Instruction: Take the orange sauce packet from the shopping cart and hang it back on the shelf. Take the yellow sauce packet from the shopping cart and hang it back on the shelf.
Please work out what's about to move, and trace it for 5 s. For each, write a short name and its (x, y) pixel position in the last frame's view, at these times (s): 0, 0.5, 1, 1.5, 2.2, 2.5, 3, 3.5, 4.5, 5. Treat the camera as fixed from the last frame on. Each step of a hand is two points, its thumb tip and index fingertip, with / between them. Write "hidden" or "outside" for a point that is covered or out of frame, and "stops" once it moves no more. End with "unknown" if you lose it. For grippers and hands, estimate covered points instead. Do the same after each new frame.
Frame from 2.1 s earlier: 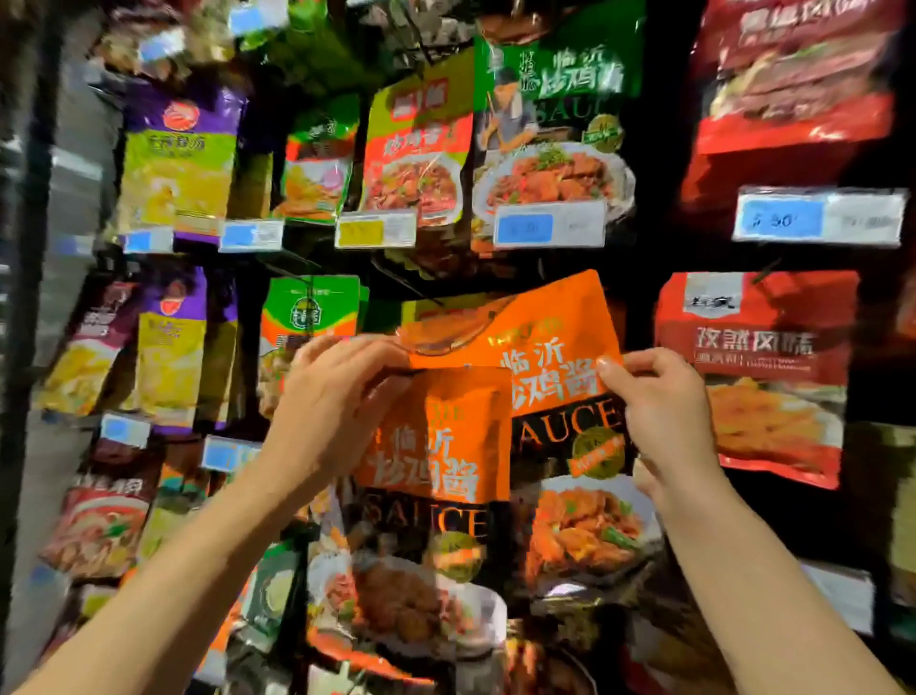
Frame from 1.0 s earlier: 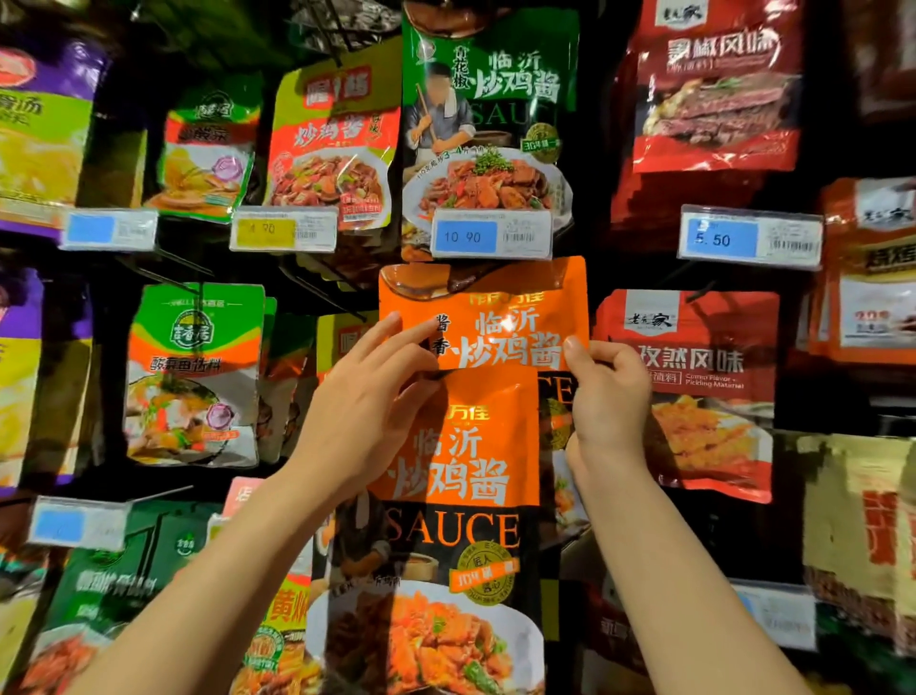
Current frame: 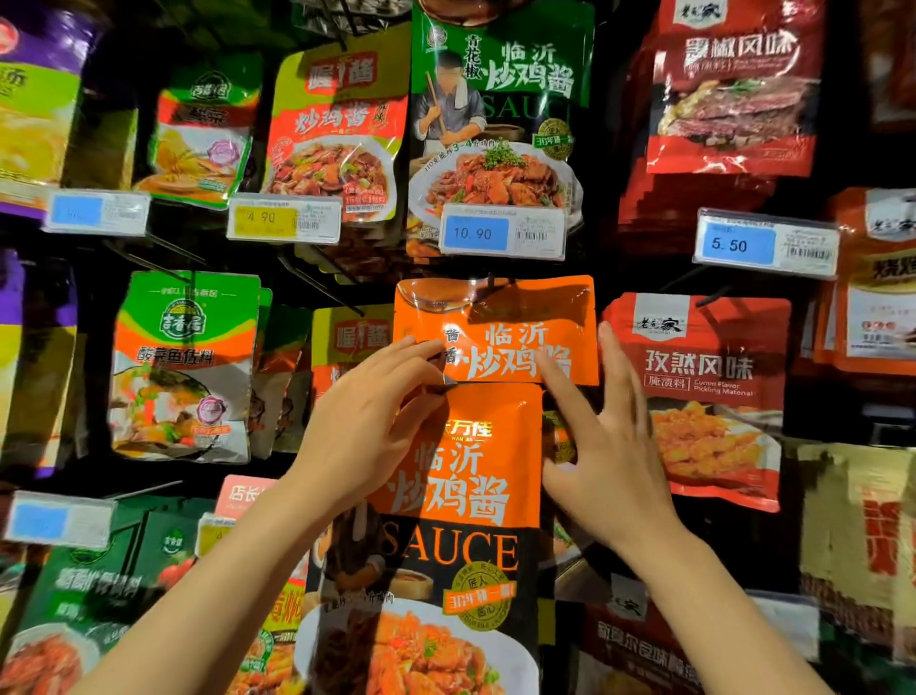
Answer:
orange sauce packet: (527, 387) (497, 416) (488, 423) hidden hidden hidden hidden hidden hidden hidden
orange sauce packet: (434, 562) (351, 588) (333, 592) (501, 499) (481, 429) (485, 440) (486, 427) (491, 411) hidden hidden
left hand: (438, 397)/(441, 384) (350, 414)/(350, 407) (341, 404)/(345, 388) (494, 311)/(495, 297) (477, 393)/(439, 305) (473, 398)/(442, 322) (481, 423)/(473, 363) (403, 511)/(407, 474) unknown
right hand: (529, 437)/(539, 346) (460, 444)/(482, 368) (474, 387)/(492, 358) (544, 335)/(554, 288) (542, 299)/(559, 271) (528, 320)/(554, 284) (475, 430)/(515, 366) (482, 471)/(487, 434) unknown

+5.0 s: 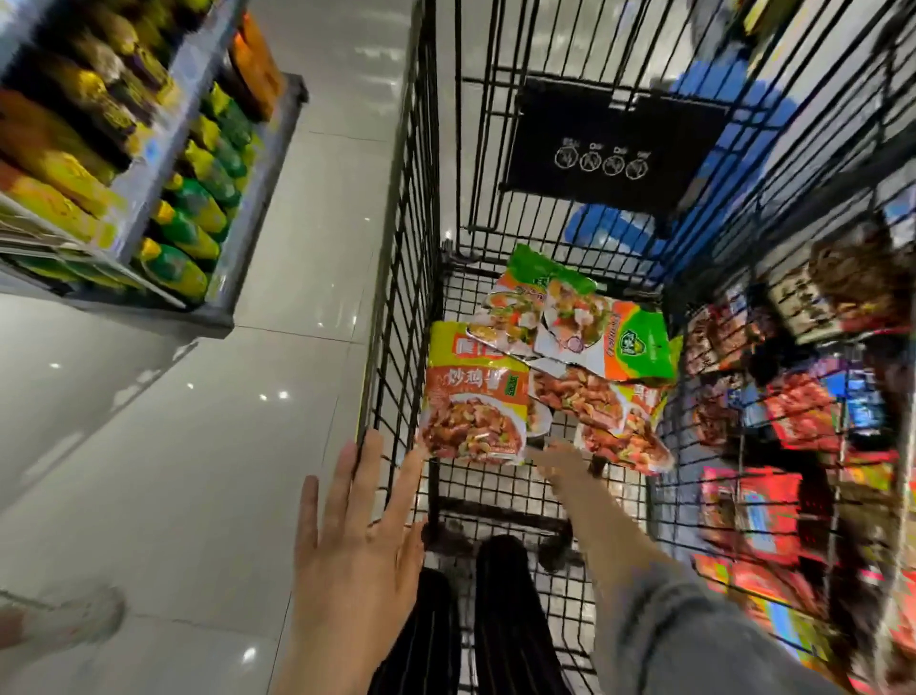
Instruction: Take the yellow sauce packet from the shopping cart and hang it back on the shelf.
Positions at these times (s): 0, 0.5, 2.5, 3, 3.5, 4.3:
yellow sauce packet: (475, 398) (503, 458) (548, 511) (543, 502) (524, 502) (538, 506)
yellow sauce packet: (590, 397) (590, 397) (593, 396) (587, 400) (599, 469) (575, 488)
left hand: (412, 526)/(407, 450) (457, 532)/(467, 458) (523, 493)/(526, 493) (533, 472)/(531, 483) (543, 457)/(544, 462) (554, 492)/(543, 490)

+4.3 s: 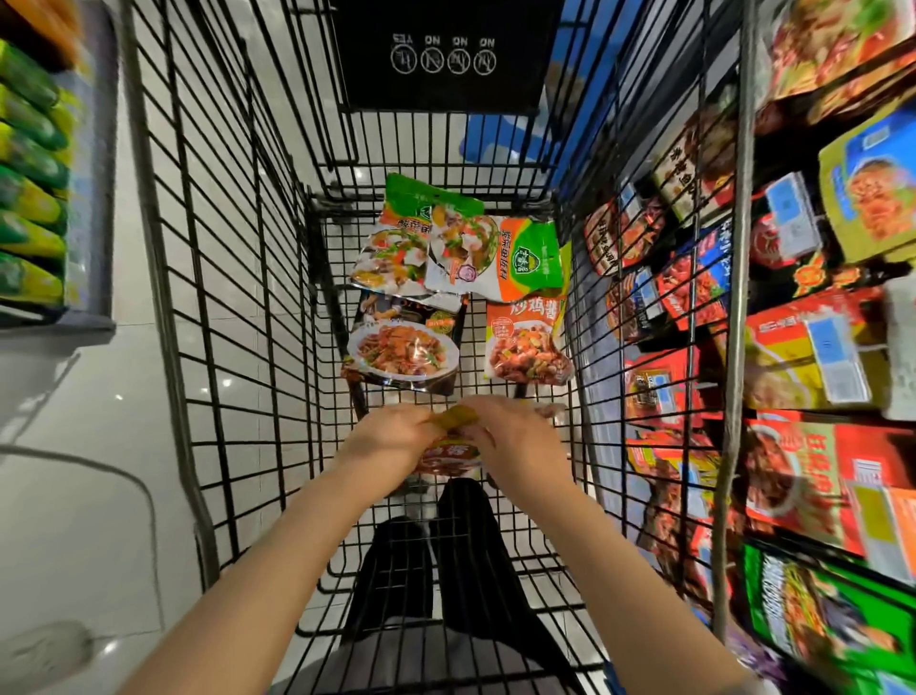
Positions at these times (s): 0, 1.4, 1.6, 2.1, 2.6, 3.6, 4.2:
yellow sauce packet: (447, 444) (429, 414) (425, 426) (399, 452) (403, 451) (398, 466) outside
yellow sauce packet: (465, 423) (431, 365) (425, 381) hidden hidden hidden hidden
yellow sauce packet: (527, 337) (521, 337) (513, 340) (512, 432) (509, 429) (490, 429) (748, 662)
left hand: (447, 430)/(440, 430) (393, 435)/(400, 423) (390, 436)/(398, 419) (350, 514)/(365, 454) (369, 486)/(373, 453) (373, 467)/(371, 470) outside/(524, 627)
right hand: (472, 422)/(459, 394) (551, 323)/(551, 323) (521, 357)/(531, 345) (532, 465)/(543, 446) (557, 392)/(560, 369) (536, 402)/(538, 394) outside/(881, 632)

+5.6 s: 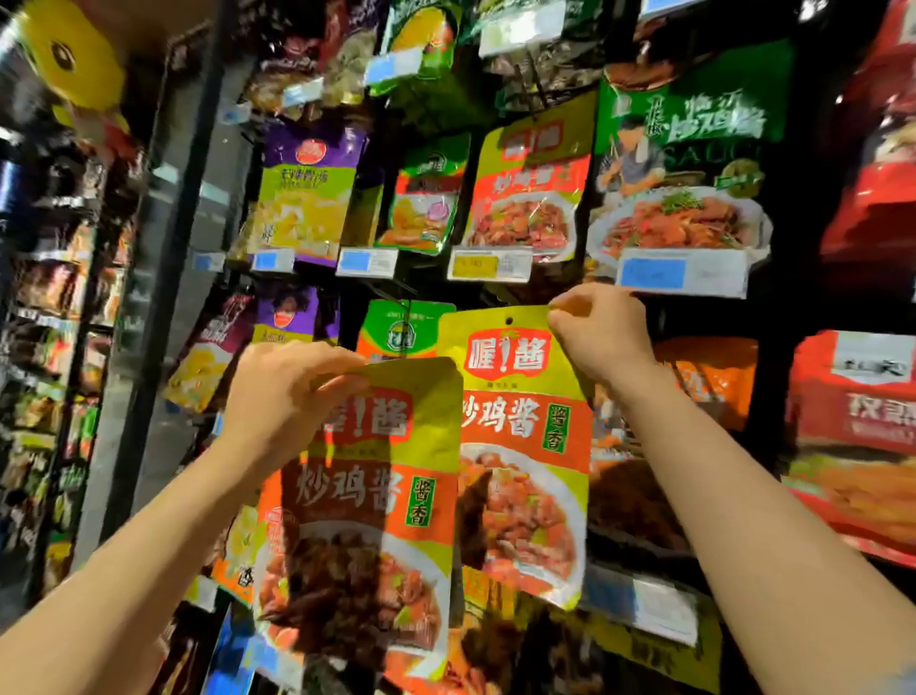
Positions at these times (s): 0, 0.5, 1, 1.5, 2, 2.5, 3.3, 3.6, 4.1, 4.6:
yellow sauce packet: (361, 516) (338, 469) (374, 462) (345, 485) (349, 500) (383, 495) (480, 449) (460, 406) (461, 393) (460, 394)
yellow sauce packet: (518, 451) (462, 385) (494, 400) (501, 390) (528, 393) (492, 397) hidden hidden hidden hidden
left hand: (364, 373)/(361, 368) (357, 356)/(360, 355) (382, 357)/(385, 351) (362, 375)/(362, 362) (363, 397)/(362, 395) (399, 382)/(403, 378) (418, 349)/(399, 313) (418, 310)/(420, 298) (422, 301)/(425, 286) (415, 300)/(419, 273)
right hand: (555, 309)/(549, 303) (522, 300)/(515, 301) (532, 317)/(530, 304) (448, 413)/(456, 373) (524, 421)/(507, 405) (428, 374)/(428, 357) (512, 312)/(506, 305) (511, 312)/(509, 302) (522, 302)/(510, 287) (504, 292)/(502, 284)

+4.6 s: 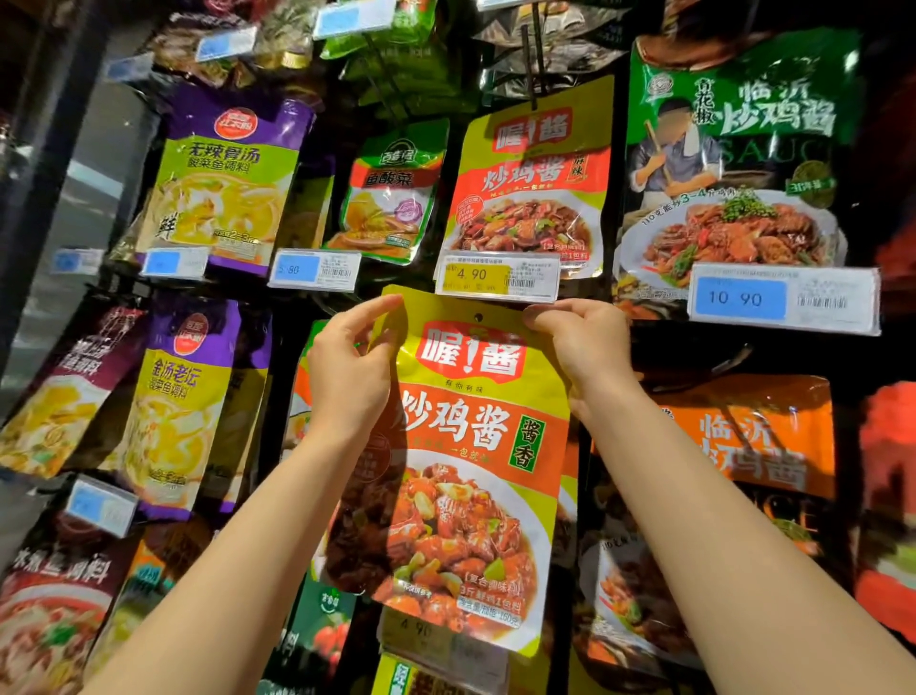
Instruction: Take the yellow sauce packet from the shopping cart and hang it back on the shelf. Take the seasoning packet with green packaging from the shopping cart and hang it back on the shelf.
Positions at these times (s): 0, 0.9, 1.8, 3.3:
yellow sauce packet: (455, 461) (489, 469) (510, 449) hidden
left hand: (389, 326)/(396, 289) (479, 474)/(470, 409) (455, 491)/(469, 459) unknown
right hand: (516, 318)/(514, 307) (514, 403)/(513, 346) (528, 476)/(513, 446) unknown

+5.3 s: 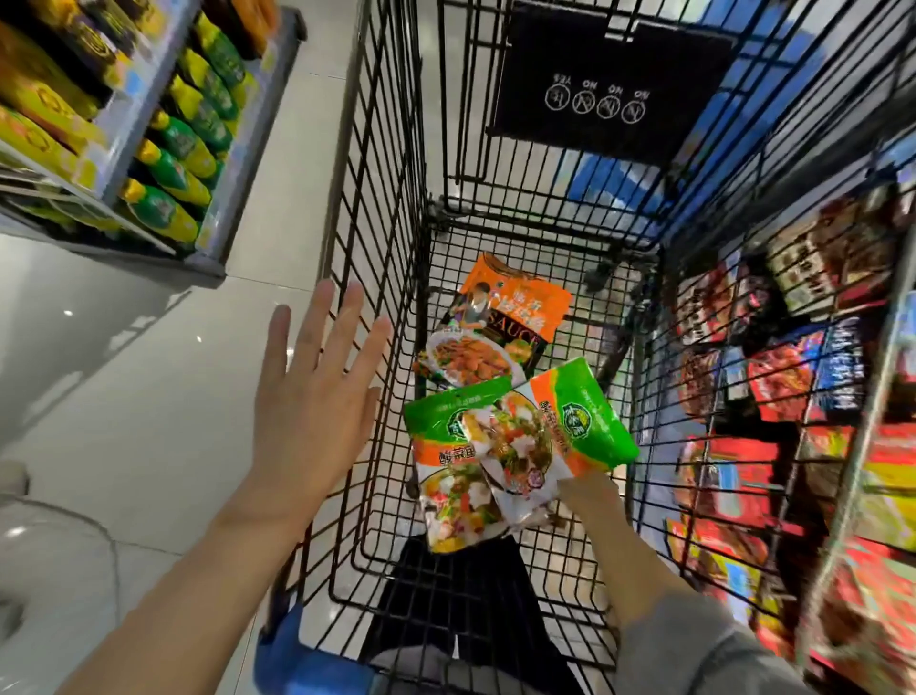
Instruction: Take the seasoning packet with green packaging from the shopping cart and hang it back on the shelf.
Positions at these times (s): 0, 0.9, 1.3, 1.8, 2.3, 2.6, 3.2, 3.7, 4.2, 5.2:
green and white seasoning packet: (548, 434) (535, 414) (550, 406) (542, 495) (516, 460) (509, 430) (503, 418) (524, 461) outside hidden
green and white seasoning packet: (455, 470) (474, 458) (481, 459) (517, 440) (496, 396) (478, 363) (470, 359) hidden hidden hidden
left hand: (359, 393)/(372, 320) (426, 409)/(426, 402) (433, 403)/(445, 409) (482, 391)/(490, 391) (477, 406)/(478, 392) (466, 391)/(455, 357) (463, 386)/(449, 337) (492, 404)/(498, 393) (691, 597)/(712, 562) unknown
right hand: (558, 478)/(563, 471) (593, 391)/(583, 386) (598, 409)/(579, 402) (553, 484)/(533, 480) (529, 422)/(524, 422) (503, 374)/(496, 373) (492, 361)/(486, 361) (542, 416)/(531, 399) (827, 679)/(790, 602) unknown

